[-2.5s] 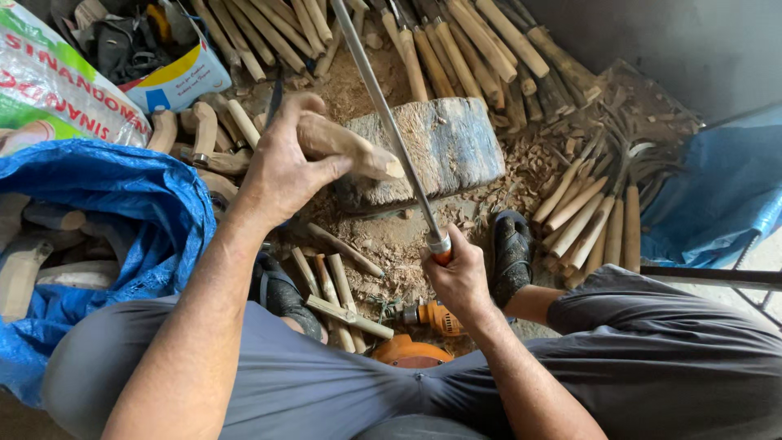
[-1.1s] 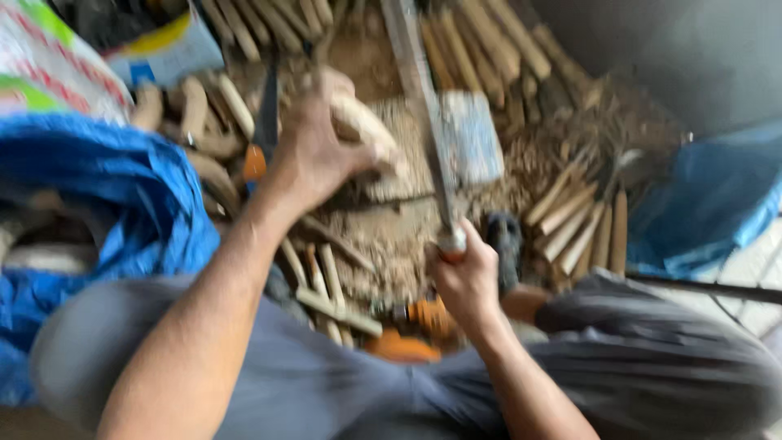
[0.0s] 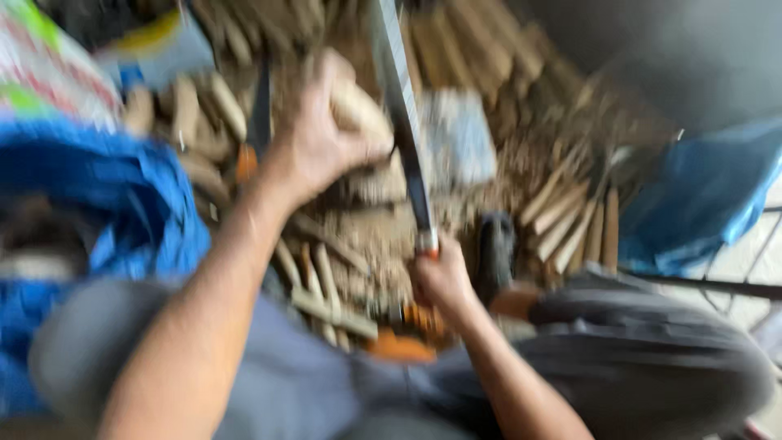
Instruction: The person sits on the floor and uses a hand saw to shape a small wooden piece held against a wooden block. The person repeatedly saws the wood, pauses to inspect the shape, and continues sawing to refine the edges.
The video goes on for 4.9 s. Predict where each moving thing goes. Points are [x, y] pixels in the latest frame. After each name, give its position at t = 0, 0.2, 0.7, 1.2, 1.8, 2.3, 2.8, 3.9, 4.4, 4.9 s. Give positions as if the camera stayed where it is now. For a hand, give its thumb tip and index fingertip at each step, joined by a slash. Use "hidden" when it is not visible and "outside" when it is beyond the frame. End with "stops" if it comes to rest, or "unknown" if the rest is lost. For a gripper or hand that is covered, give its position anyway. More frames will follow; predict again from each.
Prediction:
curved pale wooden handle blank: [357, 115] [367, 111] [363, 144] [356, 114] [358, 115] [366, 101] [352, 124] [359, 74] [362, 123] [350, 119]
machete with orange handle: [407, 137] [471, 129] [432, 145] [405, 133] [503, 121] [480, 123] [400, 127] [412, 105] [410, 145] [405, 144]
left hand: [386, 135]/[355, 85] [379, 133]/[350, 93] [374, 122]/[346, 72] [373, 101]/[341, 65] [351, 84]/[332, 75] [359, 80]/[334, 65] [354, 71]/[329, 65] [360, 72]/[334, 53] [373, 56]/[339, 37] [341, 76]/[320, 61]
right hand: [409, 264]/[415, 252] [444, 239]/[451, 243] [443, 248]/[447, 247] [404, 252]/[413, 244] [436, 236]/[449, 232] [441, 228]/[452, 224] [423, 246]/[428, 238] [404, 245]/[414, 239] [420, 243]/[418, 236] [411, 252]/[413, 231]

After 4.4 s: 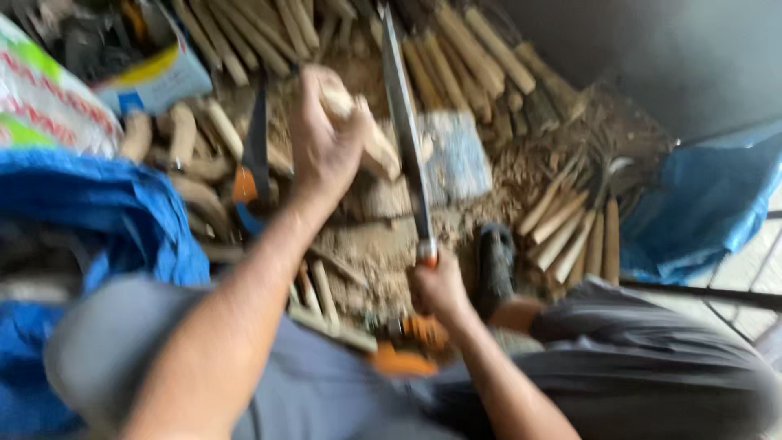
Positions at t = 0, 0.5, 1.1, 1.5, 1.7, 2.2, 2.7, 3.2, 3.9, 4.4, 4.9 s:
curved pale wooden handle blank: [362, 132] [350, 128] [342, 159] [392, 199] [389, 200] [396, 204] [367, 171] [338, 143] [351, 149] [344, 146] [345, 157]
machete with orange handle: [409, 153] [404, 152] [389, 138] [393, 140] [391, 138] [392, 139] [377, 131] [429, 132] [405, 131] [395, 138] [390, 143]
left hand: [371, 68]/[339, 50] [341, 87]/[320, 73] [332, 136]/[312, 126] [341, 149]/[372, 165] [347, 155]/[386, 174] [355, 142]/[377, 154] [344, 171]/[326, 129] [348, 157]/[320, 122] [359, 171]/[348, 142] [363, 172]/[354, 135] [356, 171]/[349, 135]
right hand: [420, 249]/[419, 243] [411, 259]/[413, 238] [400, 232]/[427, 177] [365, 230]/[396, 176] [362, 234]/[399, 178] [371, 235]/[410, 189] [394, 233]/[425, 178] [429, 237]/[436, 225] [412, 244]/[418, 236] [420, 249]/[423, 235] [408, 245]/[410, 235]

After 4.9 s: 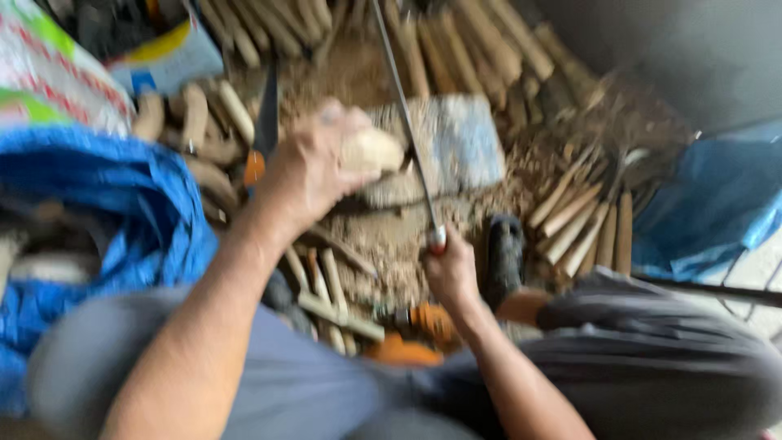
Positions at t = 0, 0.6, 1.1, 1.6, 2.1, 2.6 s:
curved pale wooden handle blank: [365, 150] [363, 163] [363, 148] [365, 137] [370, 125] [380, 143]
machete with orange handle: [409, 137] [427, 148] [428, 134] [439, 120] [442, 110] [447, 121]
left hand: [375, 165]/[371, 128] [375, 161]/[370, 123] [374, 161]/[368, 131] [373, 172]/[369, 134] [371, 160]/[367, 111] [387, 172]/[383, 137]
right hand: [423, 240]/[425, 231] [436, 248]/[440, 232] [432, 243]/[436, 232] [434, 243]/[441, 237] [441, 238]/[445, 232] [445, 247]/[451, 237]

